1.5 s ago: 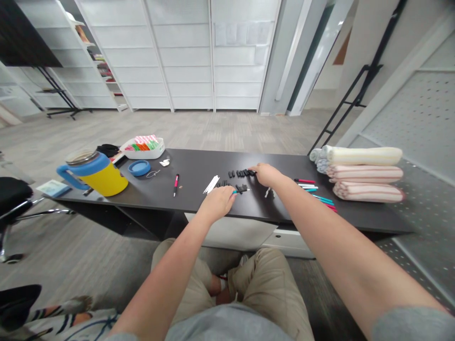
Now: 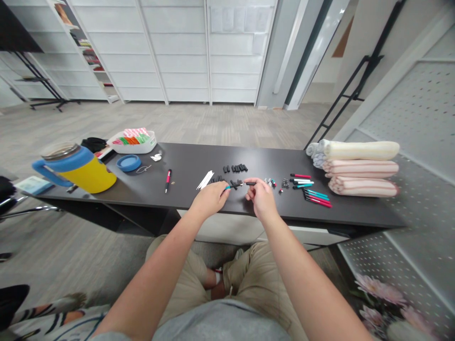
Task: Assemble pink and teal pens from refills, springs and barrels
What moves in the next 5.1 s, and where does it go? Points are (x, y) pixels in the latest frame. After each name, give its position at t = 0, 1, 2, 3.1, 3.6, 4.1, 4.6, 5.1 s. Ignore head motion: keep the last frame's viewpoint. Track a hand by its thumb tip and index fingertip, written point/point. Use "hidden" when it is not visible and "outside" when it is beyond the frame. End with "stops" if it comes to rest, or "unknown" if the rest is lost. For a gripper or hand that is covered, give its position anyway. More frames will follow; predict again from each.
black pen grip: (250, 184) (238, 188) stops
right hand: (252, 185)/(246, 182) (238, 193)/(233, 181) (242, 187)/(248, 178) (238, 191)/(244, 178) (234, 192)/(239, 187) (232, 194)/(238, 188) (292, 193)/(292, 187) (288, 188)/(289, 188)

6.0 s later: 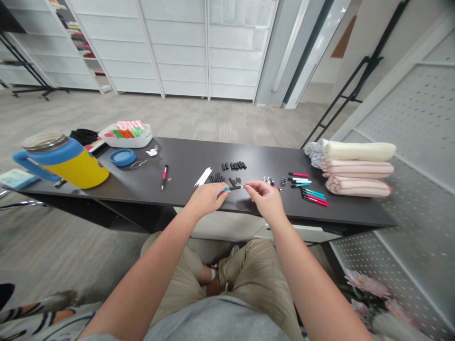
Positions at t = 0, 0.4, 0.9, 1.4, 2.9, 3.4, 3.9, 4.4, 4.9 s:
teal pen barrel: (227, 189) (227, 191) (229, 193) (229, 192) (205, 183) (185, 180) (187, 182) (193, 179) (178, 165)
black pen grip: (235, 188) (236, 189) (237, 192) (237, 193) (222, 195) (205, 197) (204, 201) (201, 193) (189, 190)
silver pen tip: (245, 187) (242, 189) (243, 192) hidden (228, 198) (211, 201) (209, 206) (205, 200) (191, 196)
left hand: (228, 193)/(227, 194) (229, 194)/(229, 194) (230, 196)/(231, 194) (231, 195)/(231, 193) (191, 170)/(208, 180) (175, 167)/(185, 177) (183, 171)/(187, 180) (193, 166)/(194, 165) (179, 165)/(178, 167)
right hand: (246, 186)/(245, 186) (243, 190)/(242, 189) (244, 190)/(243, 198) (243, 188)/(249, 202) (245, 187)/(241, 196) (244, 188)/(241, 198) stops

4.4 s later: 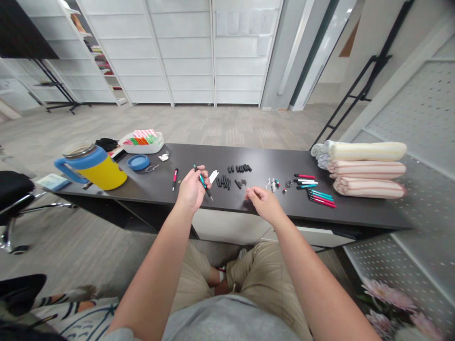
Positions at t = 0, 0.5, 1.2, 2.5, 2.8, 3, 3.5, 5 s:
teal pen barrel: (201, 180) (187, 168) (188, 175) (181, 176) stops
black pen grip: (208, 192) (198, 191) (188, 189) (179, 184) stops
silver pen tip: (212, 199) (199, 196) (188, 193) (177, 188) stops
pink pen barrel: (324, 201) (324, 201) (324, 201) (324, 201) (324, 201) (324, 201) (324, 201) (237, 188)
left hand: (201, 169)/(202, 168) (188, 168)/(187, 170) (190, 174)/(184, 171) (225, 186)/(223, 189) (223, 185)/(221, 190) (223, 185)/(221, 190) (223, 185)/(221, 190) (229, 192)/(229, 191)
right hand: (247, 190)/(246, 200) (247, 191)/(246, 200) (246, 191)/(247, 201) (285, 191)/(283, 194) (327, 193)/(326, 196) (329, 193)/(328, 196) (326, 192)/(326, 194) (236, 190)/(234, 188)

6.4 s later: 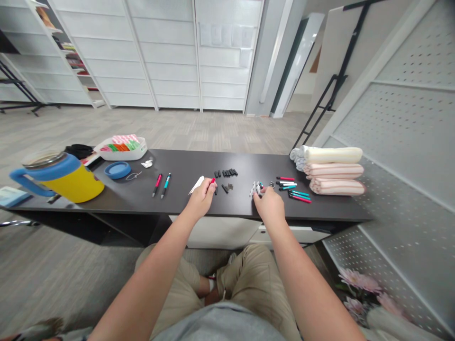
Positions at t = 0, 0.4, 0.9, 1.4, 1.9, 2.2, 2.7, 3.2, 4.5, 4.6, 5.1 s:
pink pen barrel: (212, 182) (213, 184) (221, 191) (220, 195) (222, 196) (222, 196) (223, 197) (218, 193) (223, 196) stops
white pen clicker piece: (259, 192) (260, 192) (230, 189) (227, 195) (230, 195) (229, 194) (229, 196) hidden hidden hidden hidden
left hand: (213, 185)/(215, 188) (214, 186)/(217, 190) (224, 193)/(226, 193) (225, 197)/(224, 198) (223, 199)/(224, 202) (225, 199)/(224, 202) (225, 200)/(223, 203) (224, 192)/(224, 199) (225, 197)/(224, 201) stops
right hand: (256, 193)/(262, 192) (259, 194)/(260, 195) (232, 192)/(230, 192) (228, 199)/(225, 198) (231, 197)/(231, 197) (232, 196)/(230, 196) (231, 197)/(228, 196) (247, 193)/(247, 193) (229, 196)/(227, 194) (229, 196)/(227, 196) (225, 195)/(224, 196)

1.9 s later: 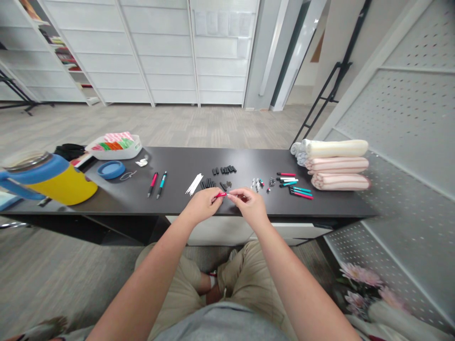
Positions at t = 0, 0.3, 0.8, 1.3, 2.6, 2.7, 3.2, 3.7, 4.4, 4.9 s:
pink pen barrel: (220, 195) (220, 195) (222, 196) (216, 191) (221, 195) (221, 195) (220, 195) (216, 191) (194, 180) (175, 180)
left hand: (221, 198)/(222, 201) (224, 198)/(222, 202) (223, 199)/(222, 203) (222, 192)/(222, 199) (223, 196)/(222, 201) (222, 197)/(222, 201) (221, 197)/(222, 201) (221, 192)/(221, 199) (200, 180)/(203, 186) (182, 176)/(185, 183)
right hand: (229, 196)/(230, 196) (230, 196)/(228, 195) (229, 197)/(226, 195) (246, 192)/(246, 191) (228, 195)/(225, 194) (227, 195)/(225, 196) (223, 194)/(221, 195) (249, 195)/(248, 196) (205, 200)/(201, 198) (199, 199)/(193, 195)

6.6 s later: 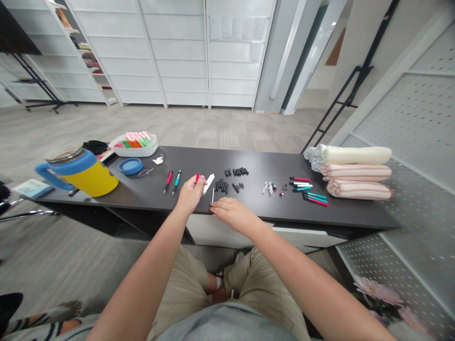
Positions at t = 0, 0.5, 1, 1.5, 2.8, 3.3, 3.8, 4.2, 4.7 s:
pink pen barrel: (198, 178) (202, 181) (215, 190) (221, 193) (233, 192) (228, 185) (224, 182) (220, 183) (216, 182)
white pen refill: (213, 195) (218, 196) (226, 188) (228, 193) (242, 189) (233, 179) (226, 173) (214, 171) (202, 168)
left hand: (204, 177)/(205, 185) (210, 182)/(212, 188) (220, 190)/(221, 193) (222, 195)/(223, 197) (236, 194)/(238, 195) (230, 187)/(233, 191) (227, 184)/(228, 183) (220, 178)/(222, 177) (205, 166)/(211, 177)
right hand: (214, 216)/(208, 213) (222, 209)/(215, 208) (237, 189)/(235, 187) (229, 196)/(228, 196) (269, 192)/(269, 189) (279, 194)/(283, 193) (281, 190)/(281, 189) (246, 198)/(243, 197) (231, 196)/(230, 195)

